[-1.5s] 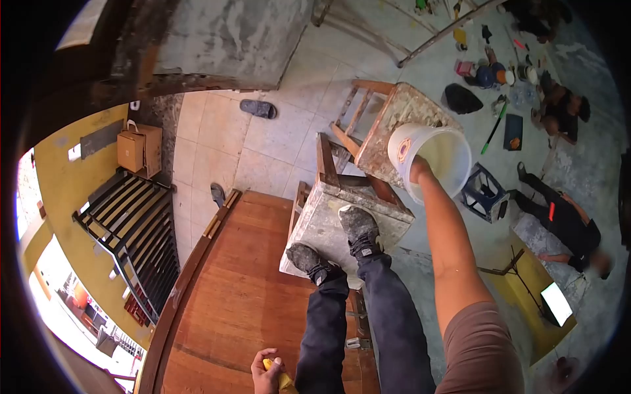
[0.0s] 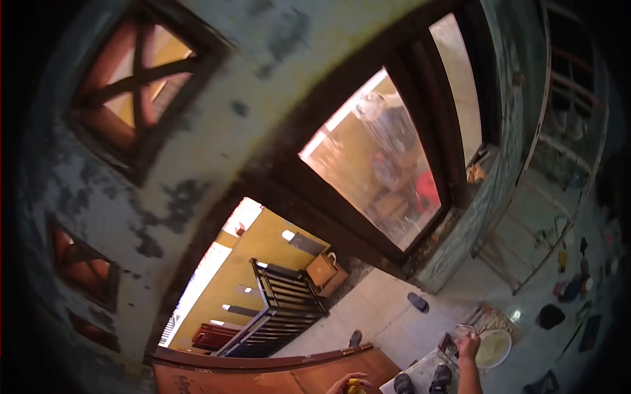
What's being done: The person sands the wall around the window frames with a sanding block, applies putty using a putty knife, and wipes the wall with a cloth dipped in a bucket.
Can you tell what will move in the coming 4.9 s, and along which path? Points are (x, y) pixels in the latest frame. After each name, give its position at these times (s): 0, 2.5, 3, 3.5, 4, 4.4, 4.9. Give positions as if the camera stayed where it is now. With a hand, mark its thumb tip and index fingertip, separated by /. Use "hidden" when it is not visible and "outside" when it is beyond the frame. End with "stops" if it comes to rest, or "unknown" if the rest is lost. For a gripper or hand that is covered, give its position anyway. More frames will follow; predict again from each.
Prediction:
dark sanding block: (465, 330) hidden hidden (188, 146) (231, 64) (202, 117) (253, 54)
yellow-handled putty knife: (354, 386) hidden hidden hidden (152, 352) stops

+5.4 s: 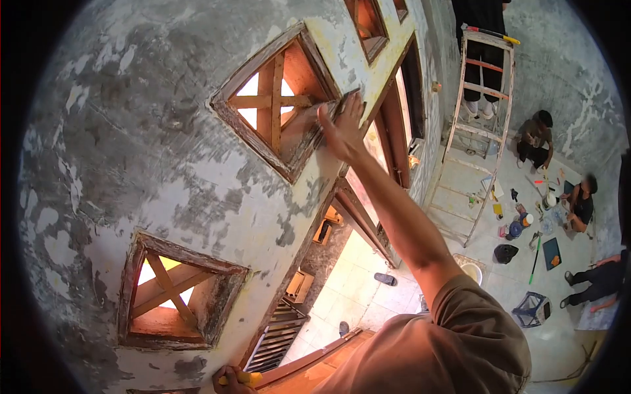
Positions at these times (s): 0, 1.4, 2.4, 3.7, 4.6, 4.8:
dark sanding block: (348, 102) (320, 171) (309, 199) (321, 163) (329, 147) (321, 156)
right hand: (316, 120)/(349, 96) (282, 203)/(325, 162) (277, 226)/(317, 175) (286, 195)/(327, 154) (290, 169)/(336, 138) (286, 192)/(325, 147)

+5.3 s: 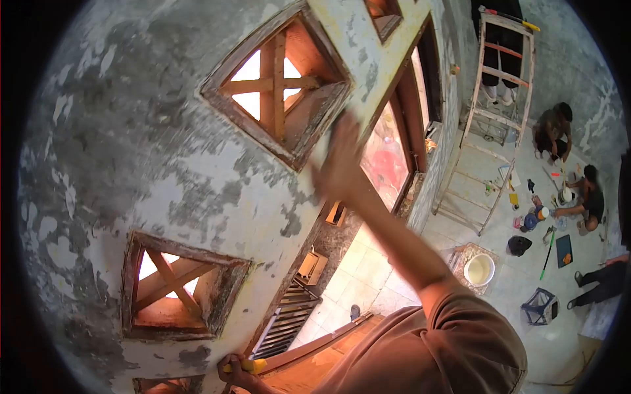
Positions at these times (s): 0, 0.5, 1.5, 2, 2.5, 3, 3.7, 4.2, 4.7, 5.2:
dark sanding block: (339, 126) (346, 110) (368, 81) (366, 90) (365, 82) (356, 100) (321, 152) (334, 128) (346, 109) (356, 92)
right hand: (304, 159)/(345, 118) (308, 133)/(353, 101) (337, 80)/(378, 72) (329, 98)/(374, 84) (335, 87)/(373, 74) (318, 114)/(363, 94) (287, 196)/(327, 142) (296, 171)/(339, 122) (307, 136)/(351, 102) (319, 110)/(365, 84)

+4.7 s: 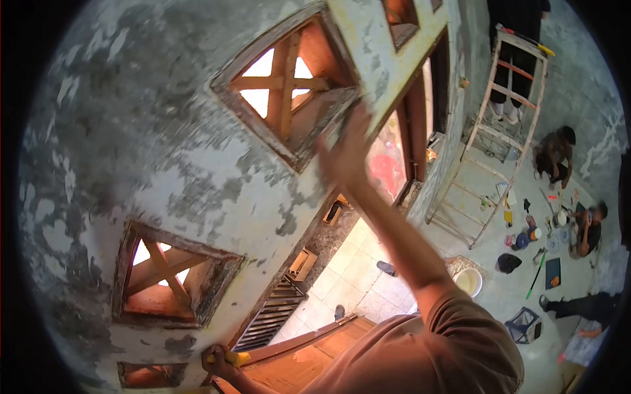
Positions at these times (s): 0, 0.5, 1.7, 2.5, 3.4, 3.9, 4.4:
dark sanding block: (353, 114) (365, 98) (317, 178) (372, 95) (375, 123) (370, 126) (397, 96)
right hand: (312, 138)/(359, 108) (326, 113)/(375, 92) (279, 225)/(320, 167) (334, 101)/(380, 88) (360, 141)/(380, 108) (354, 153)/(376, 116) (364, 116)/(397, 97)

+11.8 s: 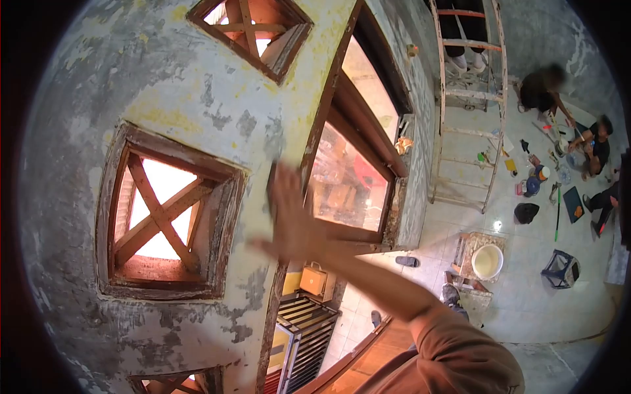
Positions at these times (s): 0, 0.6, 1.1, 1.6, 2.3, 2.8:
dark sanding block: hidden hidden (268, 131) (258, 185) (234, 279) (236, 276)

